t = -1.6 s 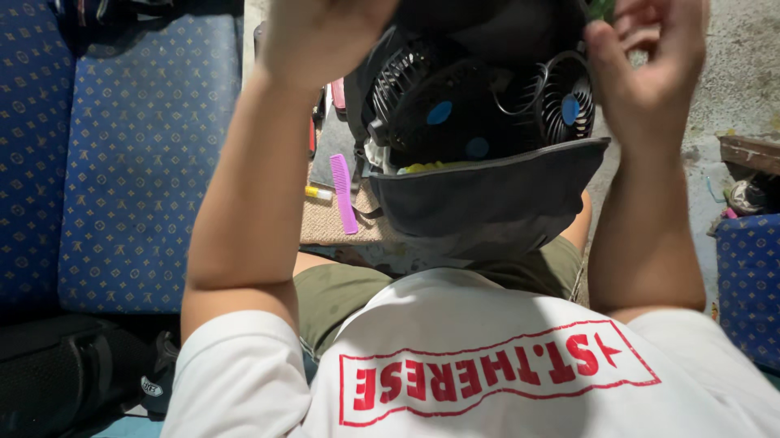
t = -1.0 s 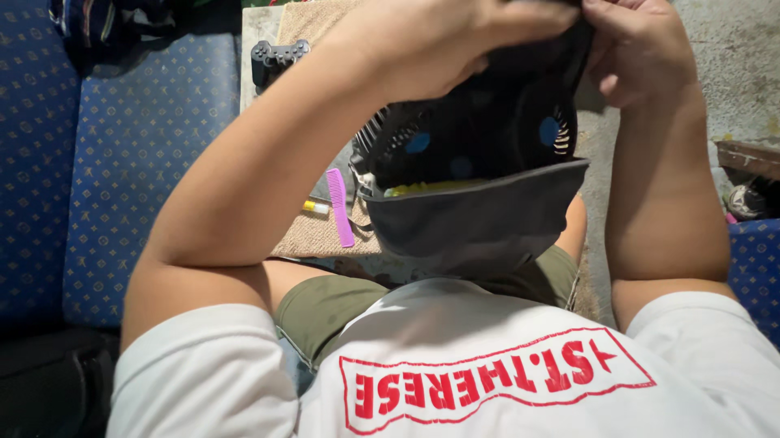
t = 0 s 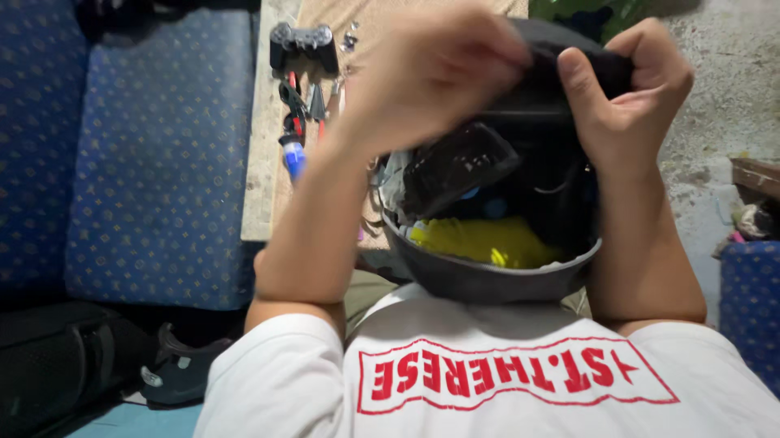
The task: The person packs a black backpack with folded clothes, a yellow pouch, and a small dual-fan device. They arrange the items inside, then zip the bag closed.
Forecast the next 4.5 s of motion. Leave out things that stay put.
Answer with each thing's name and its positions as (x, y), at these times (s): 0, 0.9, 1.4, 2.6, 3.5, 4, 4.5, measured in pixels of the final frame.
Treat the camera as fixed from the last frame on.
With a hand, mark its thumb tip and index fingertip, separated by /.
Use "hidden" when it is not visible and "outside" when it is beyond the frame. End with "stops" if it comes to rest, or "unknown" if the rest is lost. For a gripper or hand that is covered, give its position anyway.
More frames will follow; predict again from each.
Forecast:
black backpack: (494, 164) (482, 156) (488, 166) (481, 142) (497, 123) (492, 108) (522, 94)
black dual-fan device: (487, 170) (481, 191) (486, 241) (504, 147) (526, 141) (523, 133) (538, 100)
black game controller: (302, 45) (302, 45) (302, 45) hidden (320, 36) (311, 38) (297, 42)
left hand: (495, 82)/(499, 61) (421, 156)/(402, 127) (435, 277)/(417, 174) (492, 183)/(426, 91) (328, 26)/(321, 31) unknown
right hand: (568, 62)/(602, 82) (569, 127)/(588, 105) (577, 277)/(570, 153) (551, 165)/(583, 71) (561, 126)/(590, 61) (556, 107)/(585, 46) (593, 103)/(625, 24)

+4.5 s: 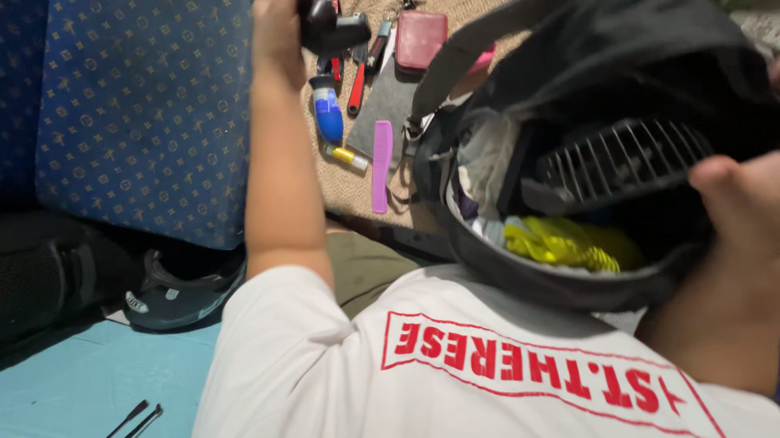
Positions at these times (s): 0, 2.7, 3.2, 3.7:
black backpack: (597, 152) (565, 266) (560, 259) (555, 252)
black dual-fan device: (615, 164) hidden hidden (557, 199)
left hand: outside (658, 147)/(654, 133) (572, 197)/(573, 176) (453, 161)/(458, 149)
right hand: (690, 196)/(751, 102) (607, 224)/(699, 219) unknown

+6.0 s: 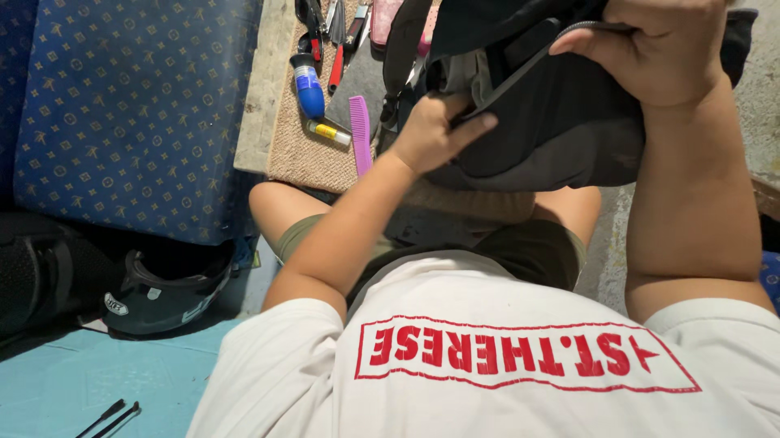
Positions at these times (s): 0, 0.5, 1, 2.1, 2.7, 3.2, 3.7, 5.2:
black backpack: (542, 91) (544, 96) (540, 93) (497, 83) (529, 87) (528, 90) (528, 95) (521, 80)
left hand: (494, 124)/(477, 117) (482, 102)/(471, 85) (430, 118)/(405, 66) (450, 129)/(440, 145) (450, 129)/(418, 144) (434, 111)/(414, 117) (452, 113)/(422, 134) (464, 152)/(451, 148)
right hand: (563, 58)/(620, 40) (565, 73)/(620, 52) (566, 60)/(637, 43) unknown

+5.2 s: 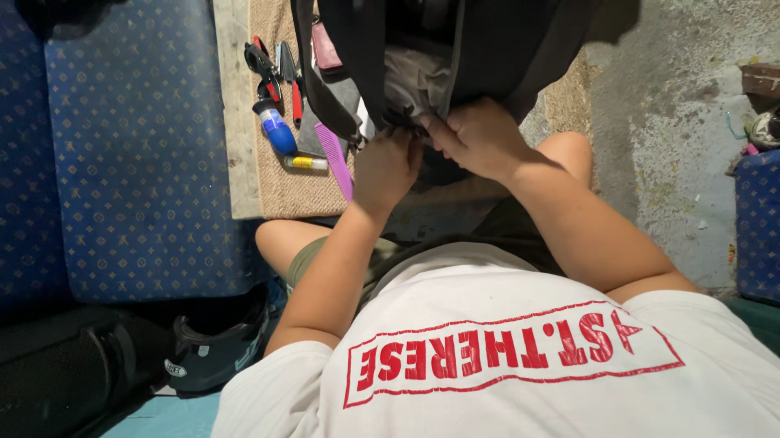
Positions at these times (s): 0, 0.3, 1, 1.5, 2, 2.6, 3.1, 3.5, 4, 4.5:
black backpack: (451, 61) (455, 54) (465, 36) (455, 43) (465, 52) (481, 60) (478, 57) (465, 56) (468, 50) (458, 44)
black dual-fan device: hidden hidden outside outside outside hidden hidden hidden (436, 18) outside
left hand: (422, 144)/(411, 144) (413, 146)/(422, 152) (406, 144)/(390, 169) (418, 155)/(417, 155) (420, 142)/(419, 158) (420, 129)/(427, 146) (423, 140)/(413, 155) (432, 156)/(425, 161) (415, 94)/(415, 127) (409, 60)/(396, 118)
right hand: (423, 119)/(443, 148) (425, 125)/(446, 145) (435, 171)/(434, 172) (429, 139)/(419, 147) (428, 145)/(418, 155) (407, 164)/(411, 174) (432, 153)/(447, 146) (419, 130)/(431, 134) (405, 151)/(414, 154) (401, 163)/(418, 167)

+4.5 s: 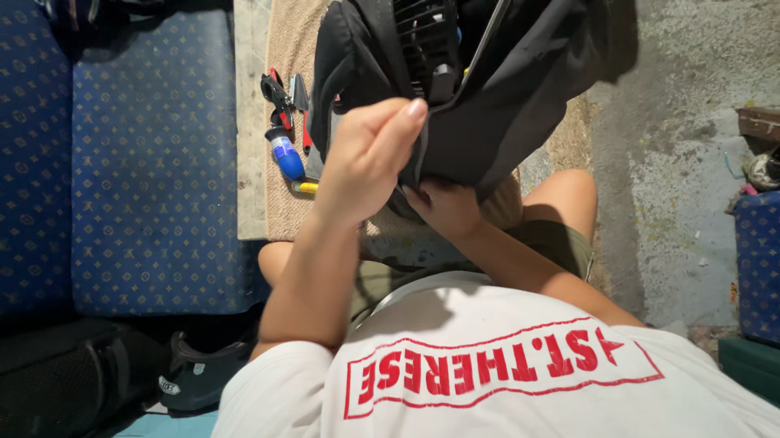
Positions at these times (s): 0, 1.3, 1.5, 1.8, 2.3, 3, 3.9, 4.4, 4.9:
black backpack: (463, 85) (454, 107) (452, 108) (450, 114) (449, 110) (459, 107) (460, 124) (464, 122) (459, 117)
black dual-fan device: (427, 43) (437, 31) (436, 33) (438, 25) outside (432, 34) hidden hidden hidden
left hand: (419, 101)/(405, 150) (419, 110)/(412, 75) (443, 125)/(436, 82) (452, 132)/(440, 94) outside (372, 25)/outside (430, 6)/(423, 14) (462, 68)/(433, 27) (450, 88)/(425, 64)
right hand: (406, 190)/(423, 194) (470, 98)/(495, 75) (465, 101)/(489, 74) (456, 97)/(474, 71) (417, 73)/(443, 48) (492, 46)/(511, 18) (437, 95)/(500, 78) (462, 65)/(521, 55) (454, 62)/(521, 62)

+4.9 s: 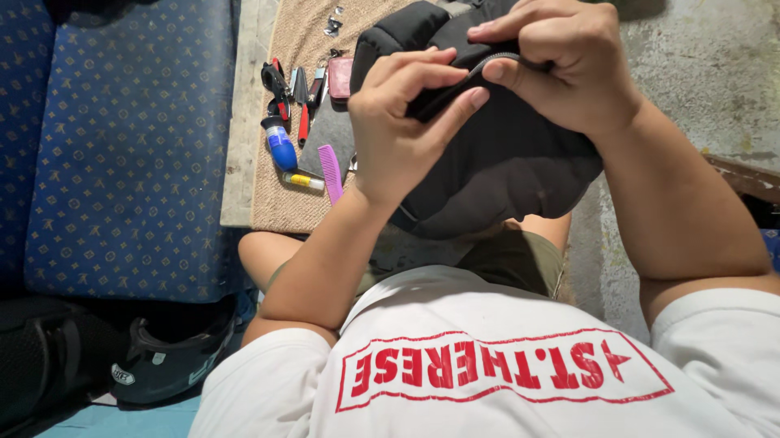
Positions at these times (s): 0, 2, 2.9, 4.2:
black backpack: (481, 122) (473, 125) (494, 112) (480, 106)
right hand: (483, 67)/(547, 77) (486, 57)/(549, 62) (566, 1)/(560, 7) (618, 67)/(610, 74)

